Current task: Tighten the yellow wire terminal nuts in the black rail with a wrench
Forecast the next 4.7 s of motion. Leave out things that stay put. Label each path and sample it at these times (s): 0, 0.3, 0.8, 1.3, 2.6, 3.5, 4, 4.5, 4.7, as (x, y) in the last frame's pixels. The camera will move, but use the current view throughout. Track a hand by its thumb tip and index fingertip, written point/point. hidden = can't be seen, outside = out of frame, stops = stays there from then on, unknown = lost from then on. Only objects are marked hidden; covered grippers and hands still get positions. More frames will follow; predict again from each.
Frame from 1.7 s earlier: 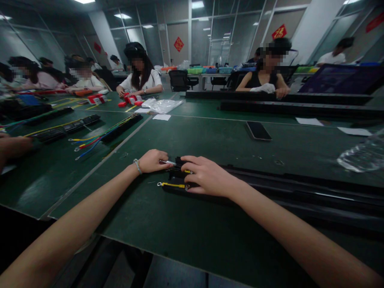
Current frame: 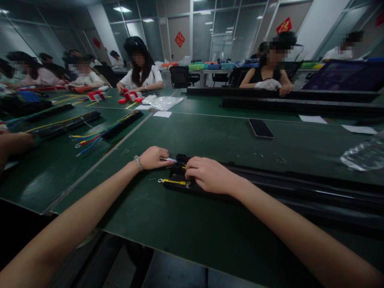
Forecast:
silver combination wrench: (171, 160) (171, 160) (168, 159) (168, 163) (173, 174) (168, 180) (173, 174) (169, 179) (169, 180)
left hand: (173, 163)/(162, 164) (173, 163)/(163, 164) (168, 161)/(155, 164) (164, 164)/(151, 168) (164, 161)/(166, 159) (151, 175)/(156, 173) (156, 166)/(162, 162) (148, 172)/(156, 173) (148, 174)/(155, 175)
right hand: (195, 178)/(188, 180) (195, 179)/(194, 184) (197, 173)/(193, 177) (207, 169)/(204, 174) (205, 171)/(201, 174) (205, 172)/(201, 174) stops

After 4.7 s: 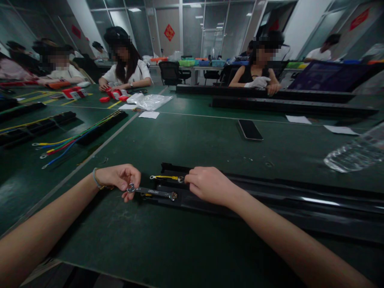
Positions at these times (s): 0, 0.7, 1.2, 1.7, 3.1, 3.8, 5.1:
silver combination wrench: (152, 192) (158, 185) (150, 196) (158, 184) (158, 184) (158, 184) (153, 190)
left hand: (127, 189)/(136, 188) (138, 174)/(146, 171) (121, 202)/(133, 193) (139, 174)/(144, 171) (138, 174)/(144, 170) (138, 175)/(145, 171) (124, 190)/(138, 182)

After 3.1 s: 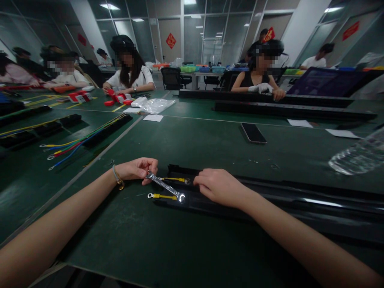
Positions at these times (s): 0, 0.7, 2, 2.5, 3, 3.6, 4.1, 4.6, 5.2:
silver combination wrench: (166, 186) (166, 186) (161, 192) (160, 196) (162, 191) stops
left hand: (147, 176)/(152, 172) (147, 177)/(152, 173) (134, 192)/(146, 184) (129, 198)/(146, 193) (138, 187)/(146, 181) (139, 185)/(141, 183) (145, 179)/(144, 178) (134, 188)/(137, 187) (140, 186)/(142, 182)

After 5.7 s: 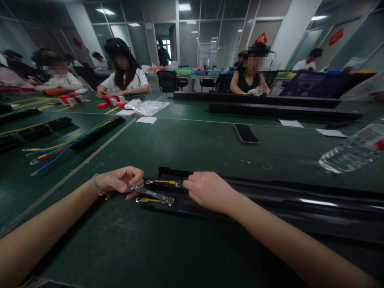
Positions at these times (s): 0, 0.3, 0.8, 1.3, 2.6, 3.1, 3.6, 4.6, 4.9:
left hand: (127, 191)/(130, 185) (127, 192)/(129, 186) (130, 192)/(132, 188) (130, 191)/(134, 188) (135, 194)/(137, 191) (138, 197)/(139, 192) (138, 196)/(139, 193) (138, 198)/(140, 193) (133, 197)/(137, 195)

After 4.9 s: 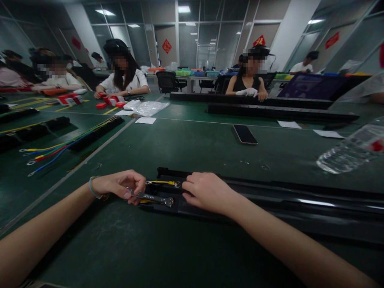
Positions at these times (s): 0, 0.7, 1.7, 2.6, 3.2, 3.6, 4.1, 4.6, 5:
left hand: (132, 198)/(135, 196) (128, 195)/(135, 194) (130, 191)/(139, 190) (126, 193)/(138, 193) (125, 193)/(137, 193) (125, 194)/(138, 193) (127, 196)/(140, 195) (130, 198)/(141, 197) (131, 199)/(142, 197)

